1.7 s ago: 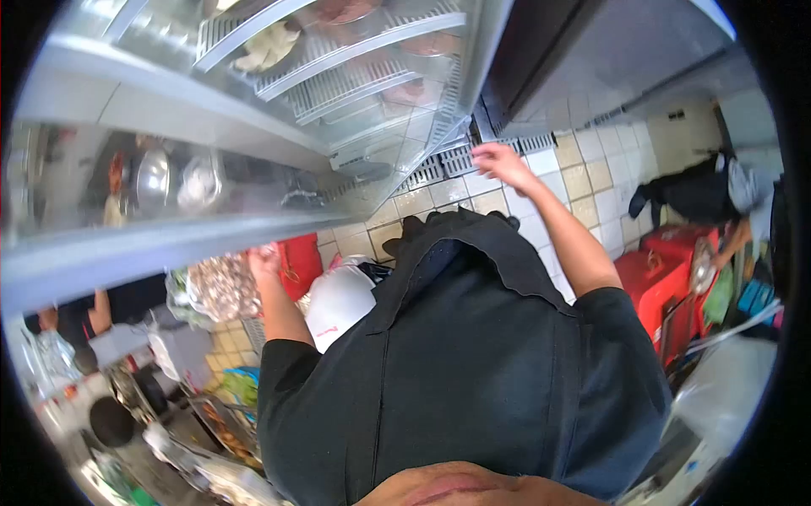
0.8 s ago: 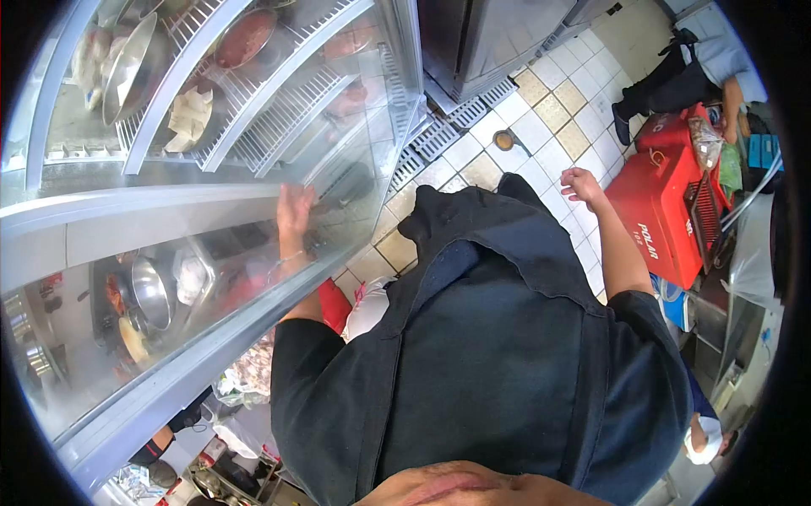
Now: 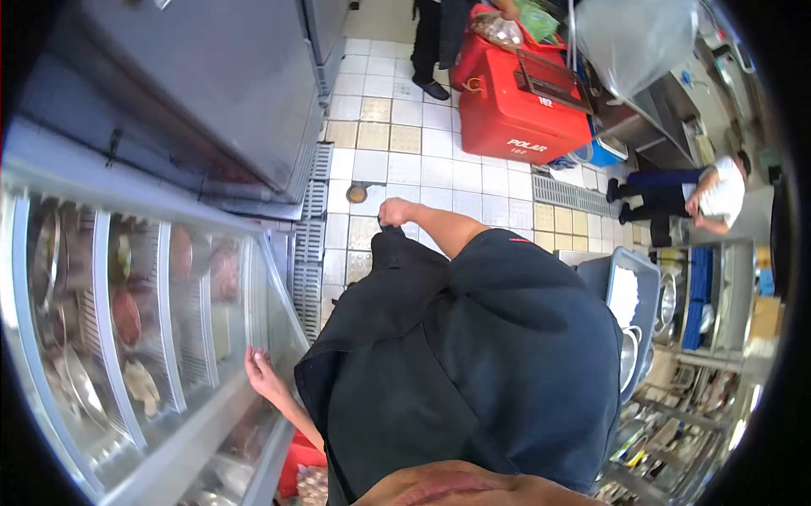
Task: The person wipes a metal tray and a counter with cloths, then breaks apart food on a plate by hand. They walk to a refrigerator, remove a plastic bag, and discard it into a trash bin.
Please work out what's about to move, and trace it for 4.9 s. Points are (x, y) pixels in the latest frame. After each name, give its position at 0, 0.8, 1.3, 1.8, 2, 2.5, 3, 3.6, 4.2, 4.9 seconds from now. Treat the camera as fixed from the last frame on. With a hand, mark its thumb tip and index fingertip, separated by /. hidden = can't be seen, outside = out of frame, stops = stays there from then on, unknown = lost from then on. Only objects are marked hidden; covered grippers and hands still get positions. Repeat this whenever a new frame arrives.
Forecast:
glass refrigerator door: (152, 342) (212, 354) stops
left hand: (257, 353)/(254, 348) (293, 277)/(289, 289) (350, 156)/(347, 162) (446, 119)/(441, 119) (494, 99)/(489, 99) (567, 127)/(563, 127) (593, 150)/(589, 149) (649, 209)/(646, 208) (656, 226)/(654, 225) (657, 294)/(655, 292)
right hand: (385, 225)/(389, 222) (465, 188)/(466, 193) (513, 190)/(511, 196) (533, 218)/(535, 219) (571, 194)/(568, 200) (580, 220)/(575, 223) (618, 223)/(612, 222) (644, 248)/(637, 248) (641, 288)/(637, 287) (644, 322)/(641, 321)

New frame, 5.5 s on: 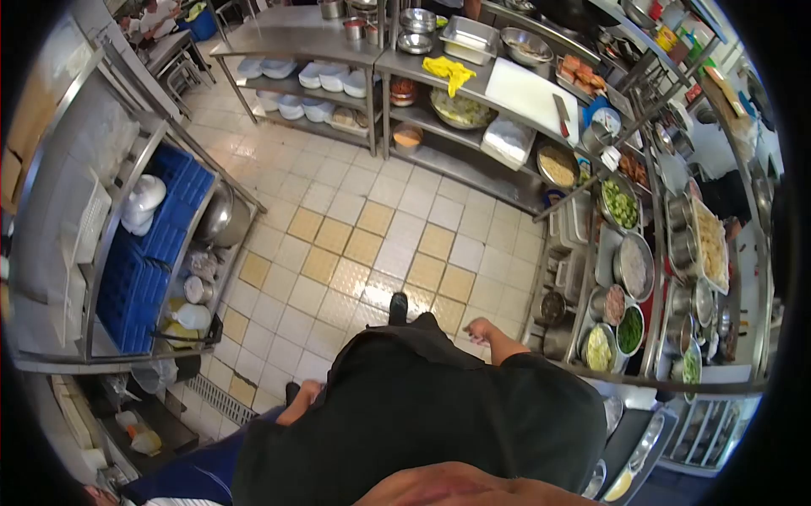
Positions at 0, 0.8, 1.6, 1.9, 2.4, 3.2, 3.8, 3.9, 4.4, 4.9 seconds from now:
yellow cloth: (449, 71) (449, 71) (448, 71) (449, 75) (432, 80) (396, 70) (388, 70) stops
left hand: (328, 384)/(328, 383) (306, 244)/(307, 249) (320, 52)/(322, 56) (336, 8)/(336, 15) outside/(357, 7) (363, 1)/(357, 7) (346, 5)/(339, 6) (349, 15)/(346, 13) outside outside
right hand: (462, 328)/(463, 333) (464, 225)/(468, 229) (437, 64)/(443, 64) (437, 62)/(448, 57) (418, 65)/(426, 62) (380, 55)/(390, 54) (379, 54)/(385, 52) (382, 55)/(386, 53) stops

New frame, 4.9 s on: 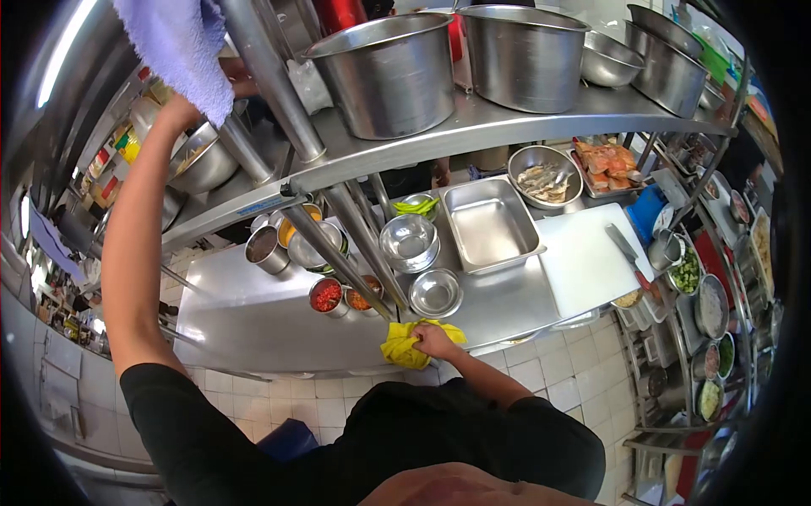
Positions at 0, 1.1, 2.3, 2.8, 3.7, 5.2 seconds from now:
yellow cloth: (416, 343) (340, 344) (371, 401) (403, 373) hidden hidden
small crumpled plastic bag: hidden (189, 94) outside outside hidden hidden
left hand: (241, 96)/(254, 76) (165, 91)/(170, 89) outside outside unknown
right hand: (415, 345)/(415, 336) (412, 344)/(413, 337) (411, 346)/(409, 338) (418, 328)/(417, 320) outside outside

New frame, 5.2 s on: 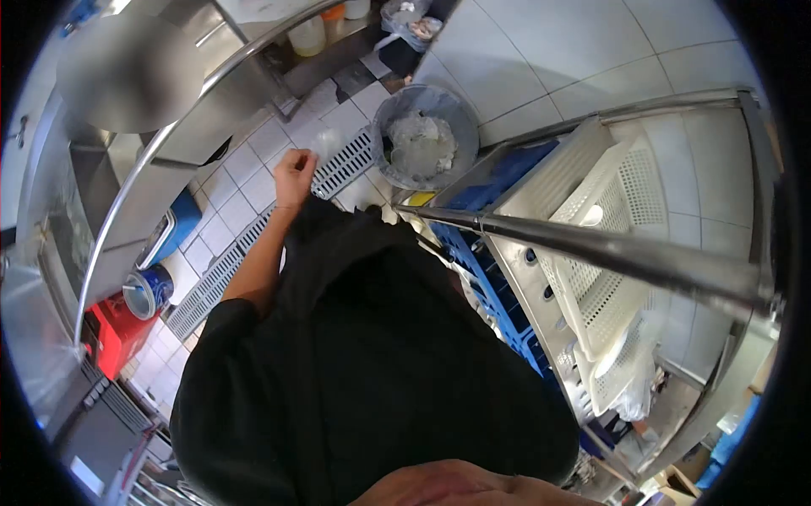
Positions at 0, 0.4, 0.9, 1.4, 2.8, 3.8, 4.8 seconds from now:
small crumpled plastic bag: (327, 144) (370, 32) (440, 22) (440, 22) (440, 22) hidden hidden
large translucent plastic bag: (421, 147) (421, 147) (421, 147) (421, 147) (421, 147) (423, 135) (425, 98)
left hand: (314, 156)/(310, 157) (352, 35)/(349, 34) (433, 11)/outside (299, 107)/(305, 102) (322, 27)/(330, 23) (326, 31)/(334, 24) (329, 24)/(326, 20)
right hand: (429, 273)/(431, 276) (402, 255)/(400, 254) (323, 238)/(321, 237) (303, 265)/(306, 266) (365, 205)/(367, 210) (442, 144)/(453, 140) (454, 105)/(455, 103)

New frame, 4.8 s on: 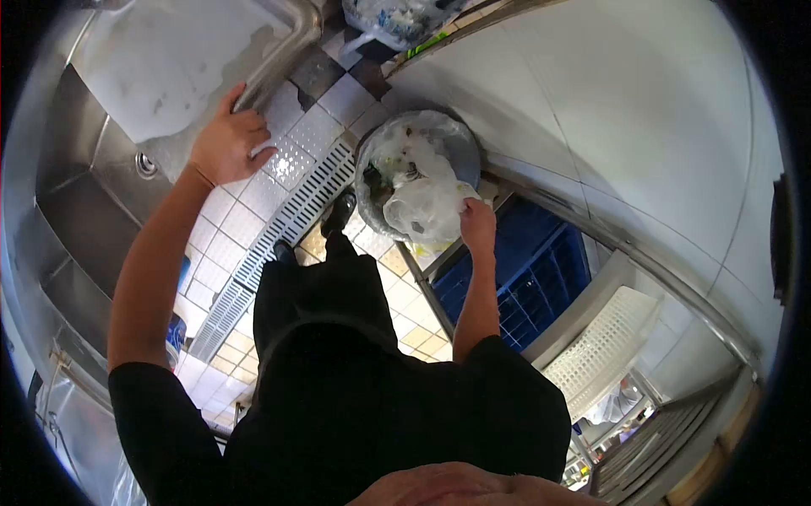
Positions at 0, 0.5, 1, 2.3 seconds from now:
large translucent plastic bag: (428, 202) (424, 24) hidden hidden
right hand: (465, 208)/(466, 201) (485, 34)/(488, 34) unknown

